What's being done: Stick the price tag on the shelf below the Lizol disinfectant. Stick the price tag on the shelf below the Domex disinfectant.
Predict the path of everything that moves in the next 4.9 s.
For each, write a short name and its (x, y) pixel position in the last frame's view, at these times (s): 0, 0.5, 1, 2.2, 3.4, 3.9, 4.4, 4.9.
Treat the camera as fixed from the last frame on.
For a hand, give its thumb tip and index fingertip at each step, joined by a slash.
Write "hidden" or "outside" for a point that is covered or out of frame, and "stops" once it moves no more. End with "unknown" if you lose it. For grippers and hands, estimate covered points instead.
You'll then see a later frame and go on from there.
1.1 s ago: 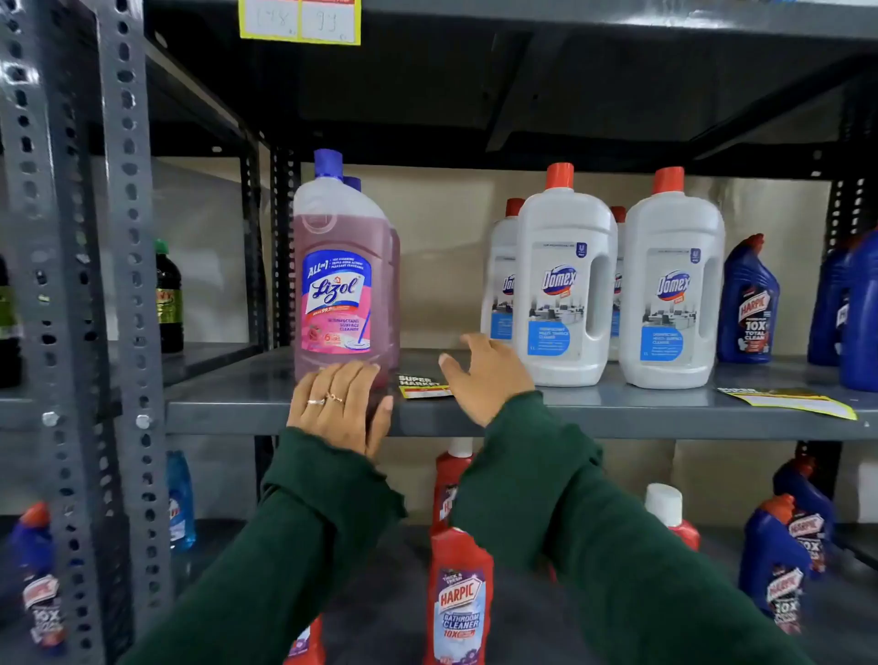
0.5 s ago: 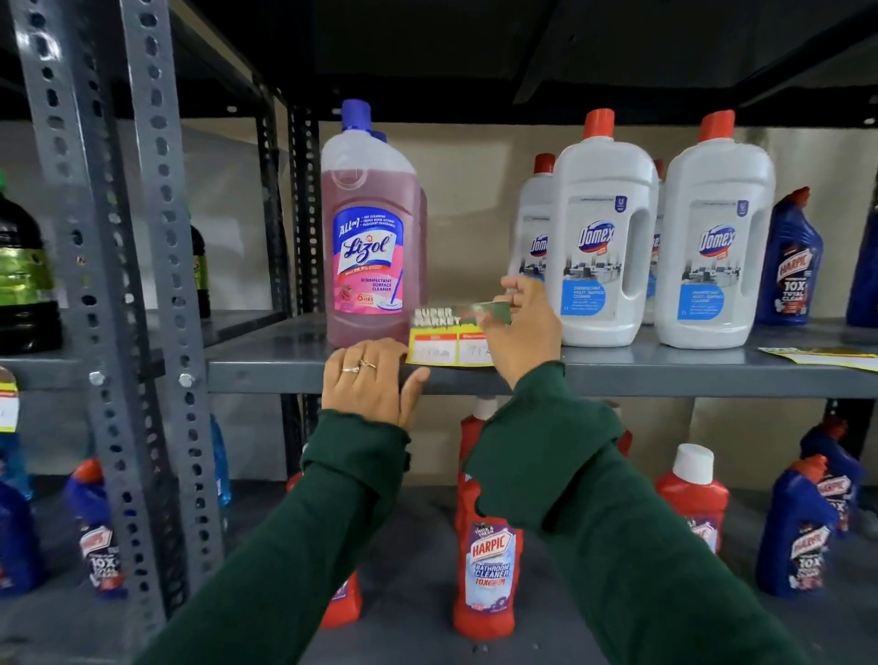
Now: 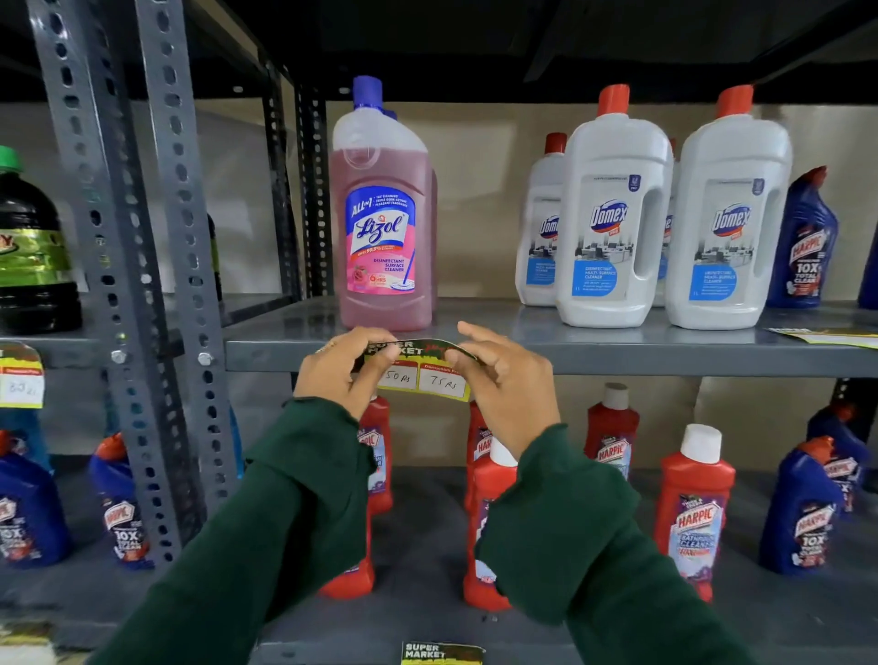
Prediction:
yellow price tag marked 150/75: (421, 370) (405, 400) (407, 374) (412, 376) (513, 376) stops
yellow price tag marked 200/160: (834, 336) (834, 336) (834, 336) (834, 336) (819, 331) (729, 385) (721, 400) (718, 379)
left hand: (387, 349)/(395, 340) (382, 368)/(384, 370) (382, 347)/(383, 348) (353, 326)/(378, 300) (736, 329)/(707, 314) (713, 359)/(724, 361) (709, 373)/(697, 379) (702, 348)/(698, 353)
right hand: (451, 355)/(447, 351) (435, 367)/(440, 371) (438, 345)/(447, 355) (473, 351)/(469, 335) (853, 323)/(867, 289) (772, 362)/(767, 359) (749, 367)/(760, 373) (754, 349)/(756, 347)

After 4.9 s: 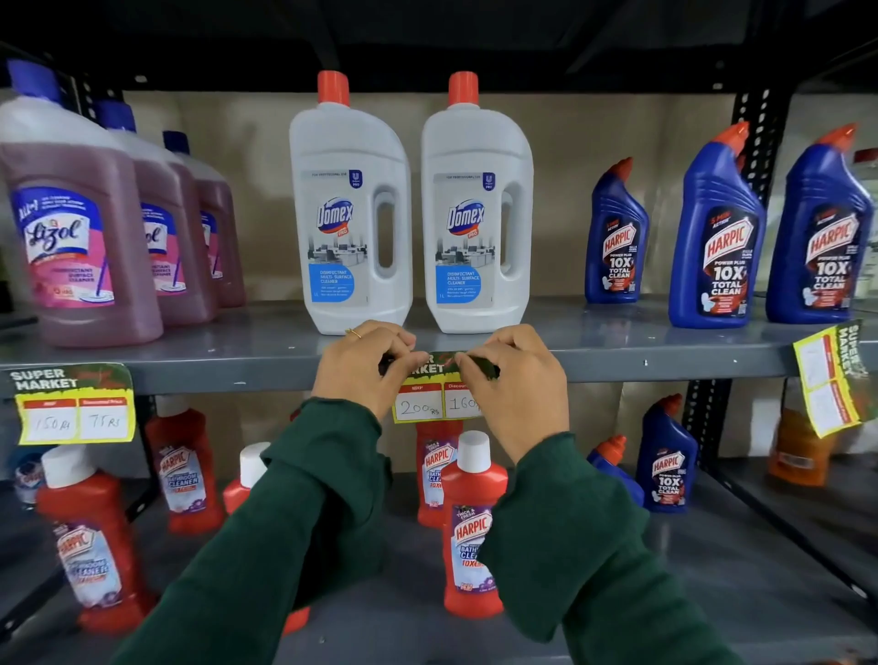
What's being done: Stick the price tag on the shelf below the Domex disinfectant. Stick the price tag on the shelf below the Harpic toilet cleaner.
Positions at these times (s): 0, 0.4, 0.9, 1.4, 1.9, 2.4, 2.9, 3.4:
yellow price tag marked 120/100: (833, 378) (833, 378) (833, 378) (833, 378) (807, 371) (822, 385) (804, 406) (798, 377)
left hand: (418, 355)/(408, 362) (428, 352)/(413, 339) (385, 351)/(395, 310) (542, 320)/(546, 289) (733, 352)/(694, 341) (809, 348)/(793, 317) (778, 383)/(767, 384) (770, 359)/(762, 367)
right hand: (461, 356)/(470, 353) (455, 349)/(486, 340) (496, 349)/(496, 350) (662, 329)/(662, 307) (845, 374)/(872, 367) (850, 362)/(839, 357) (821, 372)/(821, 371) (823, 345)/(823, 345)

